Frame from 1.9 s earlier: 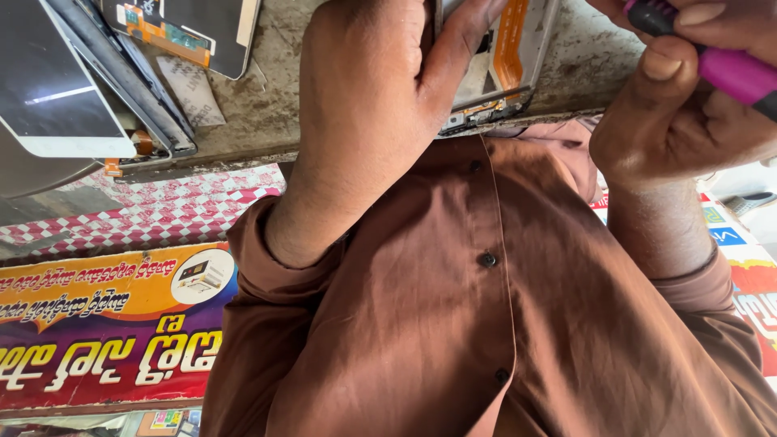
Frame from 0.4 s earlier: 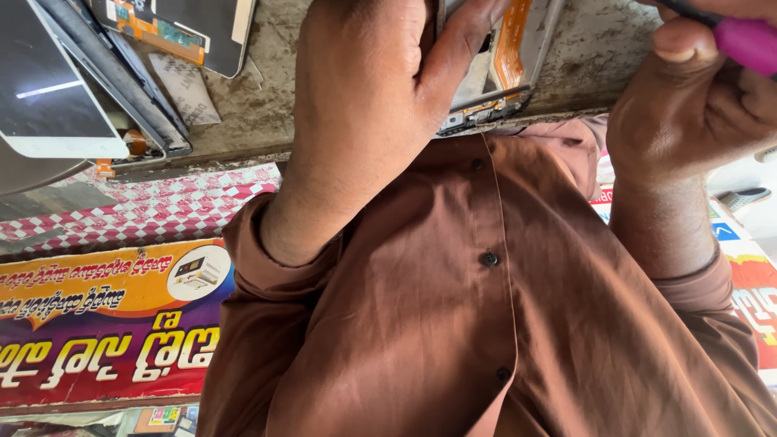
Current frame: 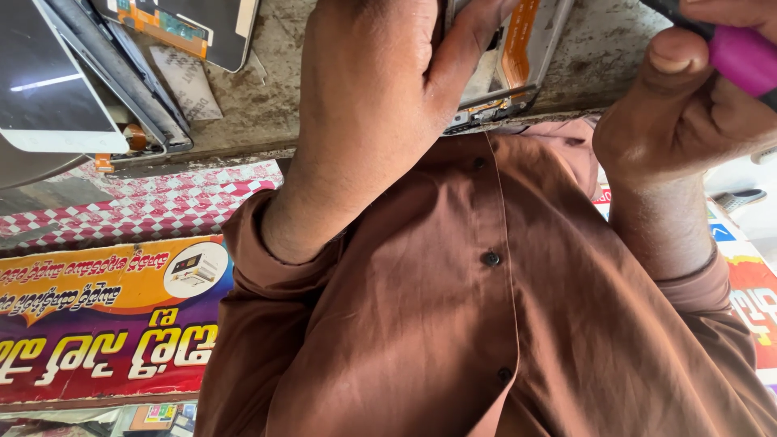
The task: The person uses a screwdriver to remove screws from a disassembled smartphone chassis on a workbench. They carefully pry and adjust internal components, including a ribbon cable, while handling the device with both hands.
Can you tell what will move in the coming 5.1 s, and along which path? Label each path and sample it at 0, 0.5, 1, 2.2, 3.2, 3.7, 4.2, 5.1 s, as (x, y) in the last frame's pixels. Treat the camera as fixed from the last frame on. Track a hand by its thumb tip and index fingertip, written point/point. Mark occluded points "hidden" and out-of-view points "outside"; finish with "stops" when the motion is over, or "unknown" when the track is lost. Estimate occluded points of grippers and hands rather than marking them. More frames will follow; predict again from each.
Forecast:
magenta and black screwdriver: (741, 56) (740, 54) (742, 56) (749, 43) (743, 47) (742, 11) (743, 31) (739, 14)
right hand: (687, 26)/(687, 6) (683, 33)/(681, 3) (674, 42)/(682, 4) (703, 39)/(680, 21) (703, 39)/(692, 9) (723, 40)/(685, 54) (708, 46)/(679, 52) (724, 35)/(686, 39)

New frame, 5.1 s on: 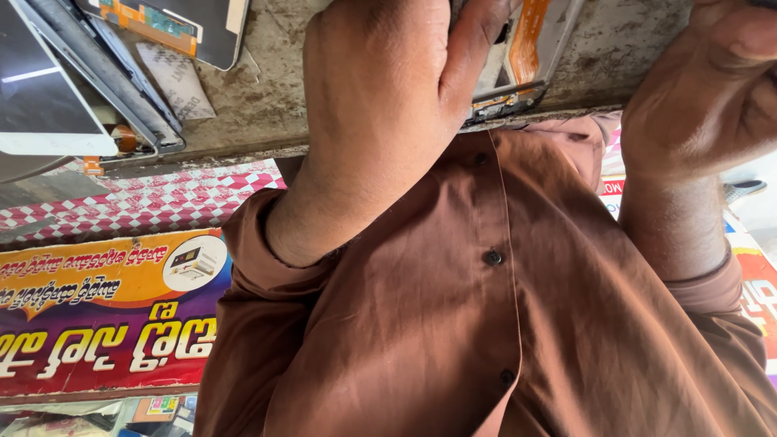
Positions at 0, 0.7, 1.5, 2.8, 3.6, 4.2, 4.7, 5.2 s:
magenta and black screwdriver: (765, 2) (763, 14) (761, 15) (765, 20) (740, 65) (707, 87) (709, 72) (734, 65)
right hand: (749, 26)/(706, 30) (730, 26)/(681, 30) (745, 33)/(709, 21) (706, 35)/(677, 40) (698, 36)/(719, 9) (651, 28)/(699, 33) (655, 14)/(706, 17) (688, 12)/(722, 4)

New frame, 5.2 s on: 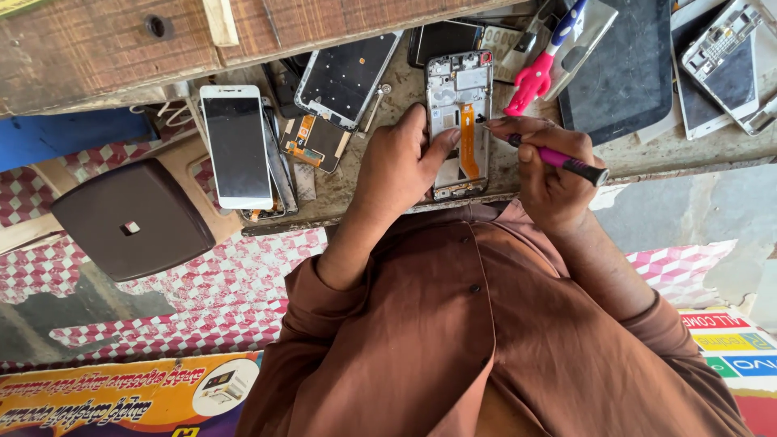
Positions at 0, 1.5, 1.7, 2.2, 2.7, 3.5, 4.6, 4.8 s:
magenta and black screwdriver: (551, 157) (530, 165) (532, 163) (537, 162) (547, 149) (540, 152) (538, 159) (546, 161)
left hand: (455, 132)/(433, 130) (455, 132)/(426, 136) (455, 131)/(425, 135) (455, 131)/(426, 135) (455, 132)/(427, 134) (455, 130)/(425, 132) (451, 126)/(423, 129) (453, 127)/(433, 104)
right hand: (525, 138)/(535, 135) (505, 140)/(516, 138) (506, 137)/(516, 135) (509, 131)/(524, 133) (518, 135)/(533, 124) (513, 127)/(526, 127) (511, 135)/(526, 134) (517, 141)/(534, 133)

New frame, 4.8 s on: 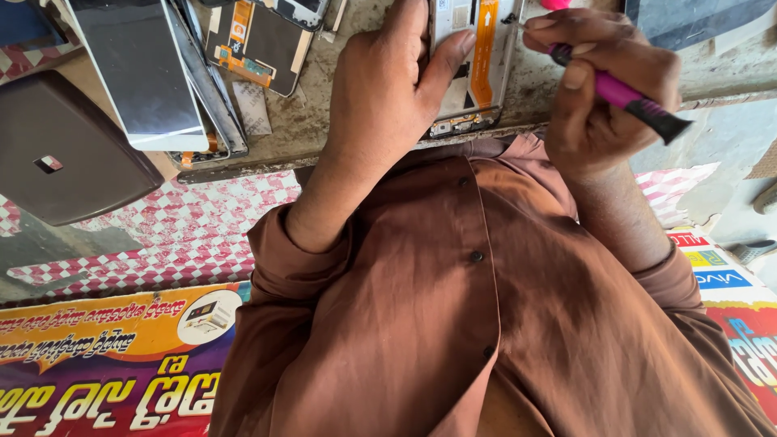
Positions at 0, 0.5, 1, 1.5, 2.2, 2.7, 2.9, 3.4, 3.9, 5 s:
magenta and black screwdriver: (612, 90) (610, 78) (603, 85) (605, 87) (596, 94) (597, 93) (598, 93) (600, 94) (610, 92) (615, 86)
left hand: (468, 35)/outside (468, 37)/outside (463, 34)/(438, 0) (468, 32)/outside (469, 33)/(446, 4) (466, 33)/(441, 20) (468, 30)/(443, 20) (467, 33)/(441, 19) (463, 37)/(437, 28) (465, 33)/(436, 15)
right hand: (573, 58)/(598, 45) (569, 46)/(591, 37) (559, 51)/(583, 43) (559, 58)/(587, 47) (556, 49)/(583, 49) (562, 50)/(585, 48) (564, 50)/(589, 45) (566, 49)/(592, 44) (567, 56)/(599, 47) (578, 56)/(601, 51)

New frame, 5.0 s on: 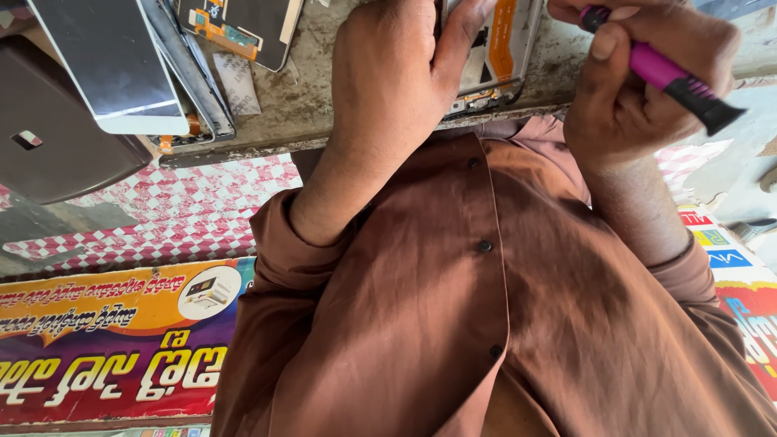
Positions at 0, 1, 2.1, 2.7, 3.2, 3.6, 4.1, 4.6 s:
magenta and black screwdriver: (653, 66) (652, 63) (675, 62) (672, 63) (662, 77) (647, 76) (654, 68) (667, 67)
left hand: outside (475, 1)/outside (475, 8)/outside (480, 4)/outside (476, 6)/(449, 7) (471, 7)/outside (472, 7)/(449, 2) (478, 6)/(453, 8)
right hand: (613, 29)/(640, 23) (623, 29)/(630, 14) (634, 26)/(657, 12) (631, 17)/(636, 15) (613, 48)/(649, 25) (604, 31)/(632, 22) (614, 23)/(626, 37) (630, 27)/(636, 25)

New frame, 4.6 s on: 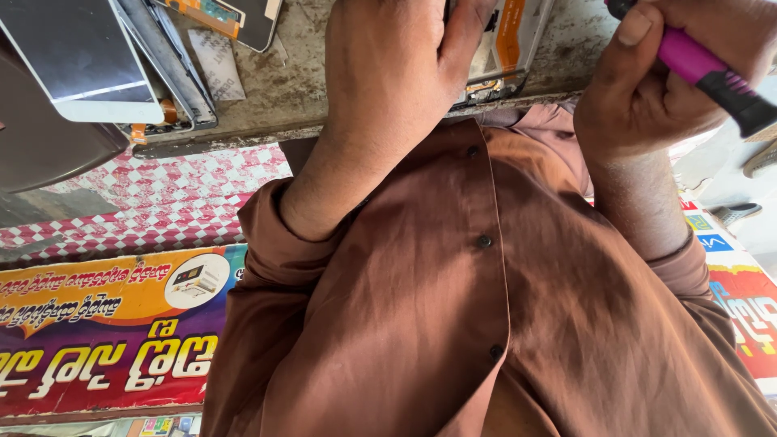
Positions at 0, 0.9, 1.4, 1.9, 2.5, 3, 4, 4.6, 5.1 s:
magenta and black screwdriver: (687, 56) (696, 48) (744, 21) (745, 38) (724, 157) (741, 283) (406, 303) (479, 265) (455, 108)
right hand: (650, 11)/(656, 9) (656, 1)/outside (703, 10)/(682, 45) (772, 61)/(728, 33) (669, 174)/(688, 108) (695, 304)/(697, 225) (423, 355)/(444, 353) (667, 247)/(688, 261) (588, 163)/(583, 170)

